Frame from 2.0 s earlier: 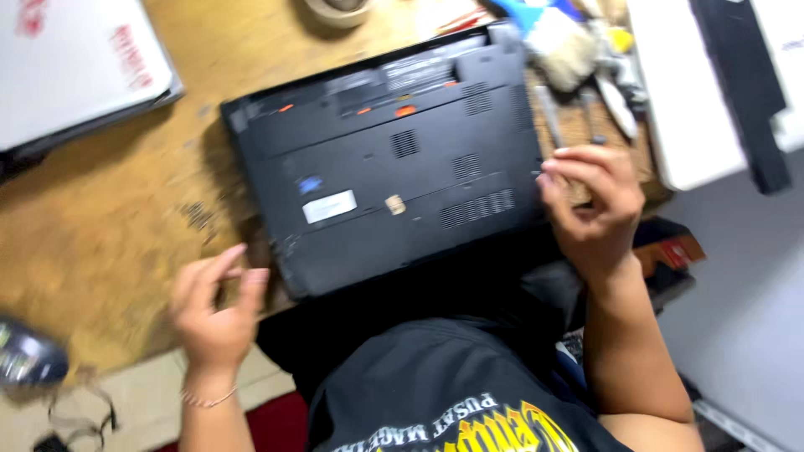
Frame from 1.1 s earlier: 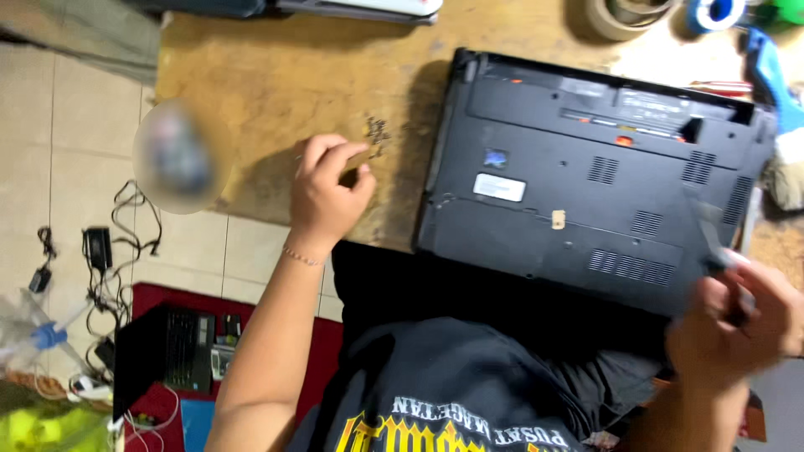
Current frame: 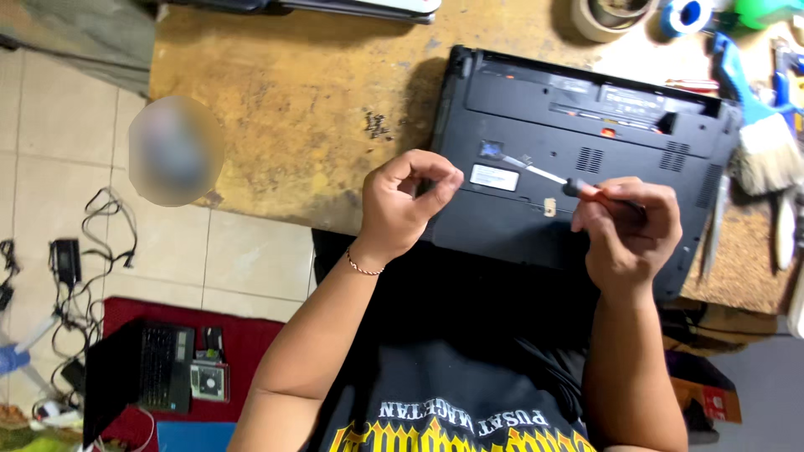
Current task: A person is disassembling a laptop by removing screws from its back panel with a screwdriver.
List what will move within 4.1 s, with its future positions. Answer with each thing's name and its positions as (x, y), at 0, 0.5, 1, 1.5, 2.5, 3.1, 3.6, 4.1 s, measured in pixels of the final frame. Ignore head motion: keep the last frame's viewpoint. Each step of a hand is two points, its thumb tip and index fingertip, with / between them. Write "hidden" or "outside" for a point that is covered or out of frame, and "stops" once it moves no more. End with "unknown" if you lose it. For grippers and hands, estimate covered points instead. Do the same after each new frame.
screwdriver with orange and black handle: (573, 187) (587, 213) (582, 216) (528, 251) hidden hidden hidden hidden
small screw: hidden (504, 192) (506, 195) (448, 229) hidden hidden hidden hidden
left hand: (454, 175)/(451, 176) (499, 200)/(481, 193) (504, 203)/(485, 198) (390, 221)/(399, 215) (399, 252)/(407, 229) (446, 273)/(410, 192) (412, 267)/(401, 176) (429, 282)/(434, 184)
right hand: (592, 202)/(612, 198) (594, 219)/(623, 219) (590, 222)/(619, 224) (548, 257)/(579, 250) (421, 264)/(431, 255) (395, 255)/(457, 245) (395, 274)/(411, 221) (395, 265)/(463, 264)

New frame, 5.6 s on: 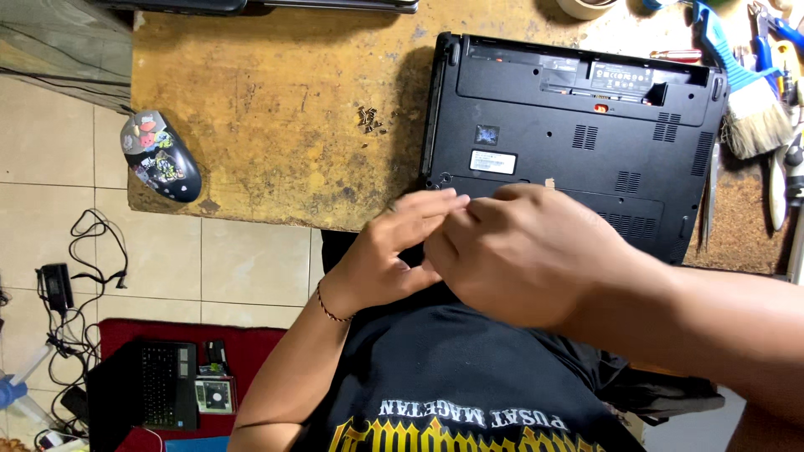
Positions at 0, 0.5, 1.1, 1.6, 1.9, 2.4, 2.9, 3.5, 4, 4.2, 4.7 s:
screwdriver with orange and black handle: hidden hidden hidden (513, 230) (542, 218) (595, 241) (618, 253) (608, 261) (586, 253) (576, 255) (588, 258)
small screw: hidden hidden hidden hidden hidden (501, 222) (525, 237) (558, 245) hidden hidden hidden
left hand: (445, 258)/(463, 223) (410, 204)/(416, 168) (365, 138)/(384, 131) (381, 135)/(379, 140) (410, 145)/(403, 146) (499, 227)/(485, 224) (517, 238)/(513, 232) (528, 241)/(539, 235) (517, 238)/(558, 217) (507, 239)/(581, 195) (592, 275)/(634, 190)
right hand: (451, 252)/(462, 261) (439, 247)/(433, 238) (479, 253)/(480, 258) (521, 238)/(539, 227) (554, 234)/(565, 222) (618, 246)/(644, 240) (638, 258)/(671, 252) (608, 260)/(633, 275) (594, 259)/(615, 276) (610, 268)/(614, 280) (594, 272)/(625, 264)

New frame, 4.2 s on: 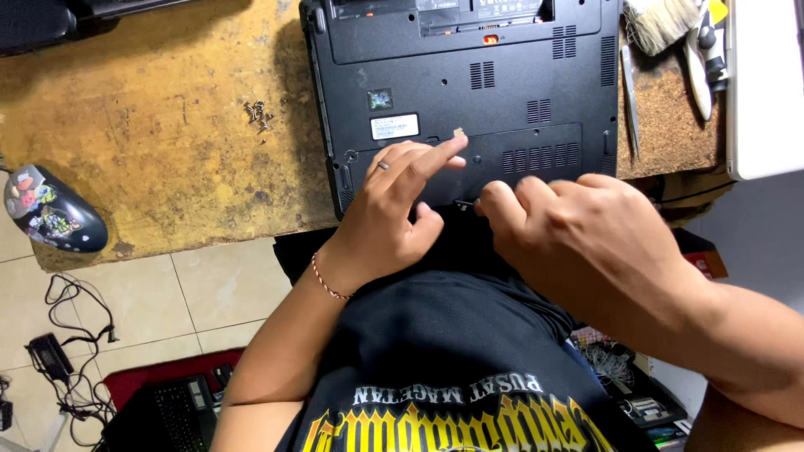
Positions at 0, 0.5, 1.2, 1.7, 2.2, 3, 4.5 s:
left hand: (413, 206)/(461, 143) (495, 223)/(491, 127) (485, 222)/(495, 126) (484, 224)/(487, 126) (483, 224)/(493, 200) (482, 222)/(492, 206) (431, 214)/(472, 134)
right hand: (512, 210)/(517, 222) (487, 222)/(516, 205) (540, 233)/(499, 206) (538, 209)/(514, 205) (530, 229)/(494, 220) (482, 267)/(484, 204) (510, 217)/(495, 223)

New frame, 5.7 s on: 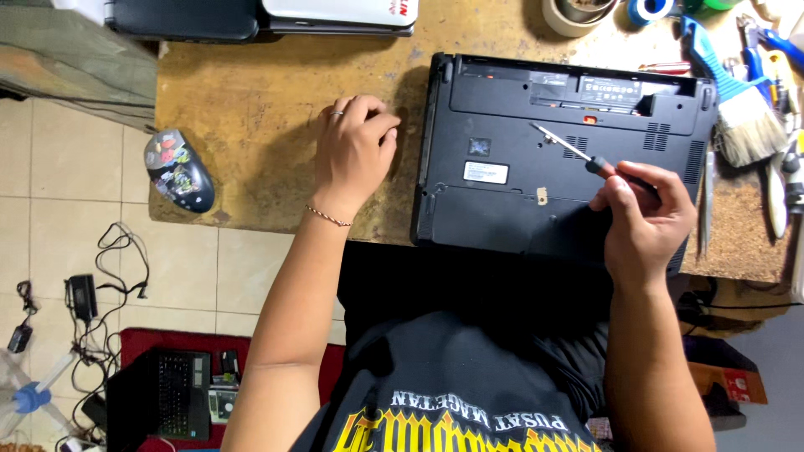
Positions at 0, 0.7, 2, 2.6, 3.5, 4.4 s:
screwdriver with orange and black handle: (597, 166) (604, 229) (789, 292) (783, 291) (791, 283) hidden
small screw: hidden (523, 200) (683, 247) (722, 267) hidden hidden
left hand: (389, 128)/(398, 120) (517, 210)/(511, 205) (615, 235)/(623, 226) (645, 269)/(680, 262) (778, 286)/(775, 263) (786, 300)/outside
right hand: (615, 176)/(624, 171) (625, 235)/(648, 231) (803, 297)/outside (798, 291)/outside (796, 300)/outside outside

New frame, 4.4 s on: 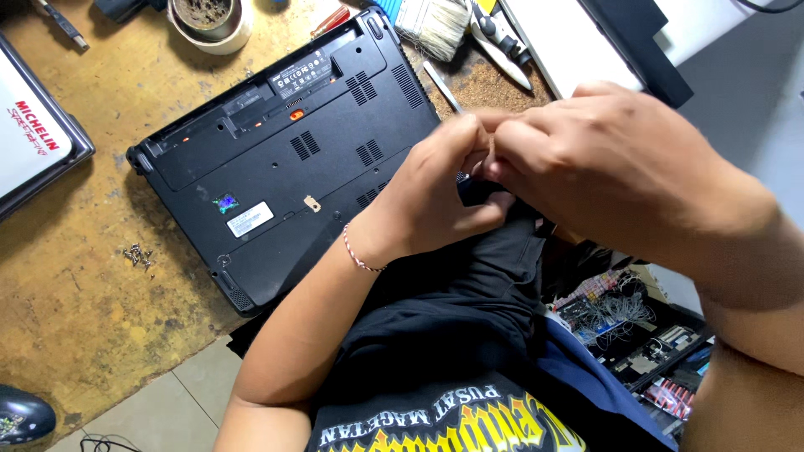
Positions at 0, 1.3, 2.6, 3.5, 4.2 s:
screwdriver with orange and black handle: hidden hidden (480, 174) (499, 145) (352, 152)
left hand: (496, 187)/(478, 155) (488, 194)/(471, 178) (447, 175)/(461, 146) (395, 224)/(381, 158) (106, 288)/(103, 278)
right hand: (507, 171)/(513, 162) (489, 184)/(552, 178) (509, 167)/(505, 189) (496, 164)/(507, 146) (358, 165)/(366, 150)

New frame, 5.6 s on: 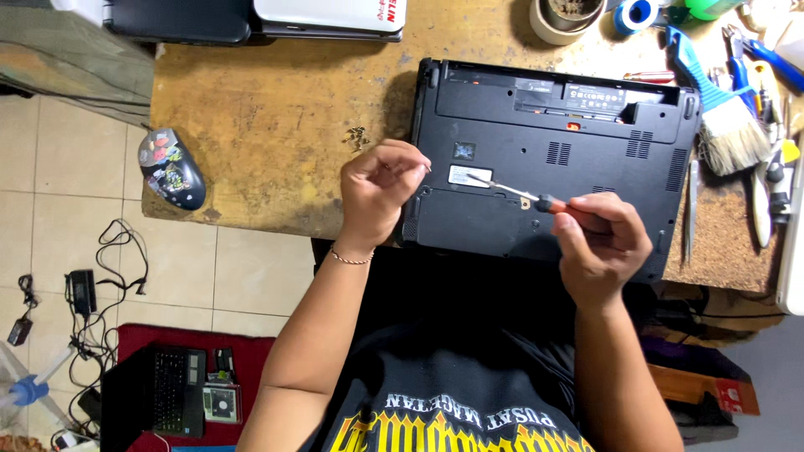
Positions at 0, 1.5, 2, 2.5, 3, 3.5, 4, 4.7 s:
screwdriver with orange and black handle: (545, 203) (573, 187) (569, 189) (561, 220) (545, 224) (515, 202) (419, 184) hidden
small screw: (428, 168) hidden hidden (455, 200) (456, 207) (416, 194) (385, 196) hidden
left hand: (424, 164)/(422, 165) (458, 277)/(451, 283) (485, 284)/(482, 287) (450, 217)/(442, 207) (453, 220)/(440, 209) (409, 202)/(406, 165) (377, 208)/(397, 196) (409, 188)/(384, 136)
right hand: (564, 207)/(578, 204) (589, 199)/(602, 193) (585, 199)/(595, 191) (584, 224)/(608, 228) (566, 224)/(589, 230) (532, 203)/(556, 193) (427, 181)/(433, 180) (421, 195)/(398, 138)

